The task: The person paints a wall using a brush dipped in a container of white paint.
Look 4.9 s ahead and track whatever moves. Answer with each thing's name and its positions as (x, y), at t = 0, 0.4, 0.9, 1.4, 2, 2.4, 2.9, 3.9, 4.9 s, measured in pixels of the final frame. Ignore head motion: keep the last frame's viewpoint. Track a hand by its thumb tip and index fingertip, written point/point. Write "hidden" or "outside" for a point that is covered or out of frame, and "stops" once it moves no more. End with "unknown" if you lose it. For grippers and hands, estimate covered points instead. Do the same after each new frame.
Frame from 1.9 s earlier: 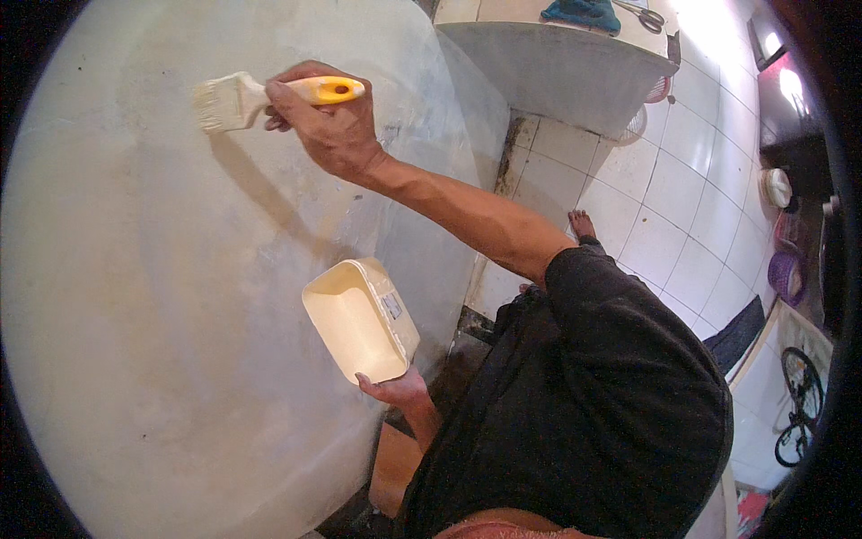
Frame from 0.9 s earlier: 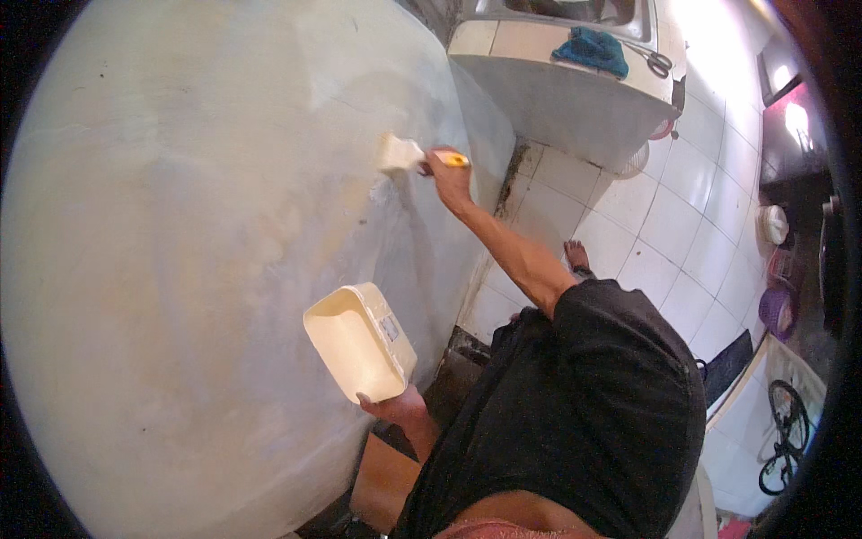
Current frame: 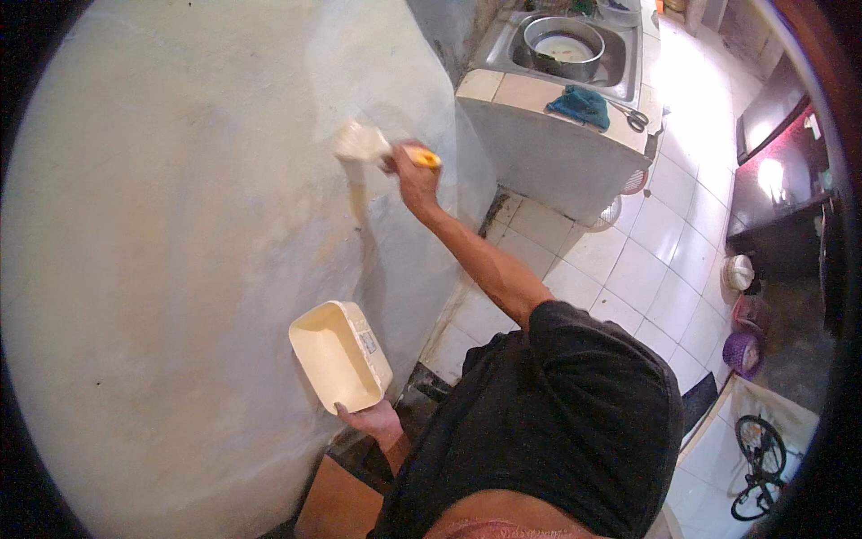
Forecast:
paintbrush with yellow-tipped handle: (388, 150) (437, 205) (364, 279) (360, 326) (342, 338) (347, 333) (356, 360) (377, 301) (286, 148)
cream plastic paint container: (339, 357) (352, 349) (380, 331) (378, 345) (375, 346) (382, 337) (364, 324) (383, 315) (360, 346)
left hand: (335, 406)/(334, 377) (343, 397)/(343, 374) (372, 371)/(372, 353) (374, 379)/(371, 364) (368, 384)/(369, 367) (370, 383)/(374, 365) (352, 374)/(358, 350) (361, 361)/(370, 337) (347, 391)/(352, 367)
right hand: (396, 146)/(392, 151) (444, 195)/(444, 200) (360, 261)/(365, 257) (357, 327)/(358, 319) (350, 343)/(341, 332) (355, 348)/(350, 330) (361, 380)/(366, 361) (382, 319)/(379, 300) (310, 137)/(304, 133)

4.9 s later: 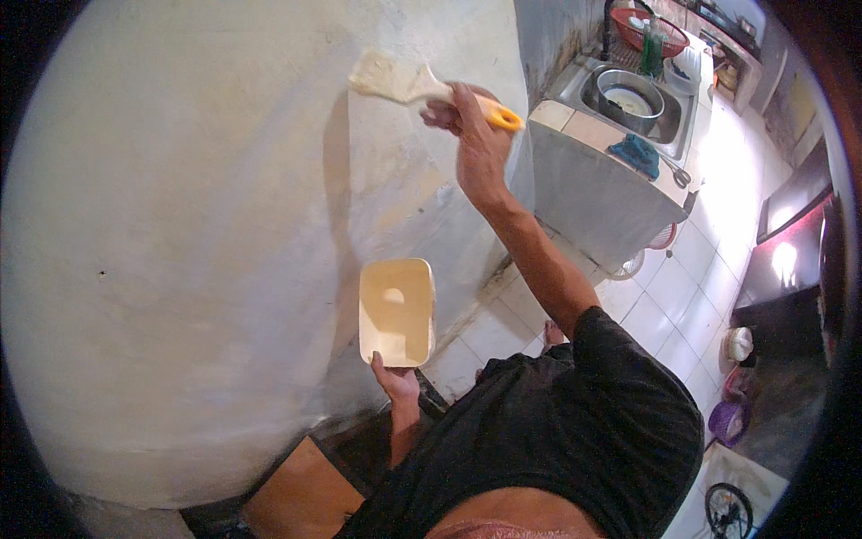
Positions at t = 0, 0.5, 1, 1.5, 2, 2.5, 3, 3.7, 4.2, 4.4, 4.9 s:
paintbrush with yellow-tipped handle: (435, 92) (482, 197) (414, 95) (466, 170) (472, 180) (460, 147) (484, 227) (445, 132) (496, 233) (510, 231) (552, 256)
cream plastic paint container: (397, 313) (386, 319) (375, 327) (374, 324) (371, 329) (373, 329) (377, 332) (374, 337) (378, 340) (393, 345) (458, 361)
left hand: (373, 353)/(381, 333) (363, 360)/(369, 340) (355, 370)/(358, 348) (353, 367)/(356, 342) (353, 371)/(354, 346) (354, 374)/(357, 346) (356, 377)/(360, 351) (357, 381)/(360, 357) (362, 385)/(363, 363) (376, 391)/(376, 370) (448, 414)/(446, 398)
right hand: (462, 90)/(452, 88) (489, 188)/(485, 193) (428, 91)/(423, 100) (464, 165)/(461, 171) (479, 180)/(474, 181) (463, 139)/(457, 145) (485, 215)/(482, 225) (463, 127)/(456, 133) (500, 227)/(499, 232) (516, 223)/(515, 226) (564, 243)/(561, 251)

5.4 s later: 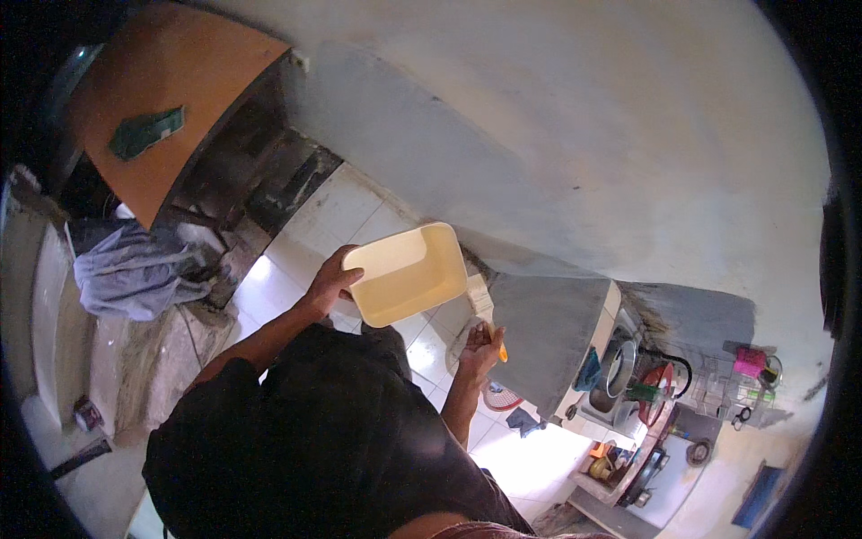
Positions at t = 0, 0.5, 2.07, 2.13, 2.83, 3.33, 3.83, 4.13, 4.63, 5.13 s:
paintbrush with yellow-tipped handle: (486, 315) (503, 328) (525, 391) (517, 392) (471, 365) (499, 329) (511, 259) (488, 257) (512, 234) (570, 233)
cream plastic paint container: (407, 274) (389, 291) (440, 322) (439, 323) (439, 334) (432, 300) (429, 241) (429, 226) (447, 200) (470, 206)
left hand: (360, 272)/(364, 252) (344, 290)/(348, 270) (395, 325)/(405, 311) (398, 324)/(409, 312) (395, 337)/(409, 326) (386, 300)/(398, 283) (382, 221)/(395, 209) (391, 196)/(400, 198) (410, 174)/(416, 179) (429, 184)/(436, 187)
right hand: (505, 330)/(492, 328) (520, 343)/(505, 337) (535, 400)/(536, 389) (522, 399)/(526, 388) (465, 374)/(473, 363) (496, 338)/(509, 329) (502, 261)/(514, 260) (474, 269)/(496, 257) (509, 247)/(517, 234) (559, 239)/(575, 232)

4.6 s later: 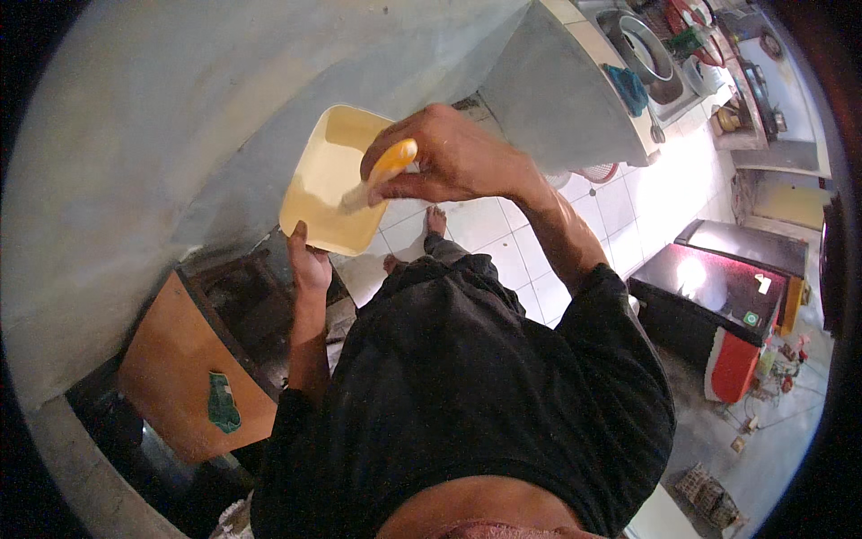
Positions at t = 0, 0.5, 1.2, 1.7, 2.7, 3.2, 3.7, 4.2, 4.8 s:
paintbrush with yellow-tipped handle: (373, 182) (411, 83) (365, 103) (443, 27) outside (429, 43) (408, 11) outside (418, 32)
cream plastic paint container: (341, 179) (359, 150) (338, 135) (315, 142) (249, 178) (254, 180) (245, 192) stops
left hand: (298, 222)/(310, 204) (316, 198)/(326, 183) (294, 174)/(308, 158) (269, 183)/(285, 166) (216, 230)/(226, 205) (219, 242)/(229, 215) stops
right hand: (386, 195)/(377, 172) (413, 102)/(412, 74) (371, 114)/(373, 98) (448, 20)/(445, 26) outside (423, 36)/(418, 44) (425, 14)/(419, 15) outside (427, 19)/(425, 28)

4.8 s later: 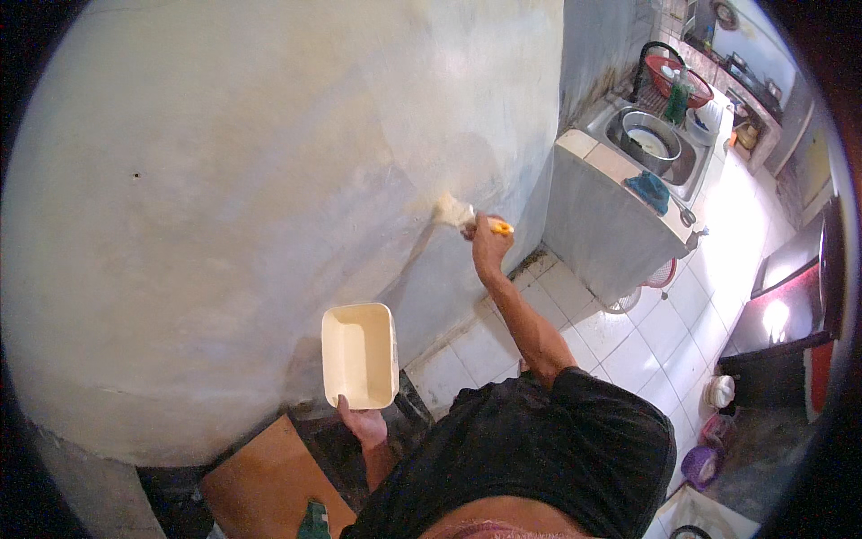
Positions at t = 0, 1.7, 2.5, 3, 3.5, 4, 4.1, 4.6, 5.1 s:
paintbrush with yellow-tipped handle: (473, 220) (417, 94) (457, 84) (489, 236) (447, 262) (402, 327) (403, 325) (408, 308) (403, 337)
cream plastic paint container: (360, 356) (342, 356) (347, 359) (357, 358) (400, 349) (406, 349) (407, 350) (401, 344) (404, 333)
left hand: (338, 397)/(343, 376) (320, 398)/(333, 372) (330, 405)/(333, 376) (336, 400)/(342, 373) (372, 390)/(377, 375) (385, 378)/(383, 364) (386, 379)/(383, 365) (377, 380)/(377, 364) (376, 370)/(381, 355)
right hand: (476, 207)/(477, 214) (426, 92)/(423, 106) (468, 82)/(461, 93) (493, 227)/(492, 233) (457, 250)/(456, 253) (398, 326)/(402, 317) (398, 326)/(401, 316) (404, 318)/(404, 304) (403, 345)/(407, 335)

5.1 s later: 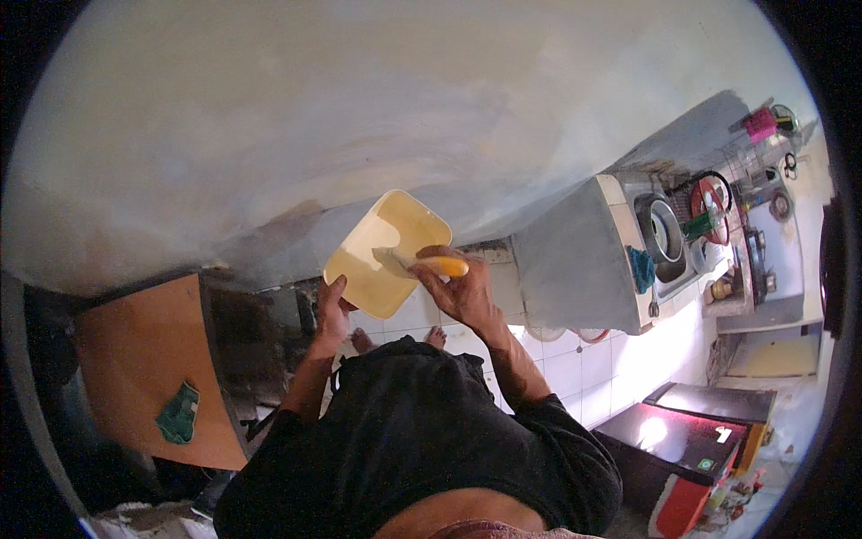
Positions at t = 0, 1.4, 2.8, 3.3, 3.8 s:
paintbrush with yellow-tipped handle: (416, 264) (340, 236) (305, 233) stops
cream plastic paint container: (387, 253) (300, 281) (271, 278) stops
left hand: (340, 277)/(347, 263) (260, 311)/(276, 288) (230, 314)/(245, 291) stops
right hand: (414, 273)/(421, 264) (413, 207)/(431, 188) (422, 149)/(463, 154) stops

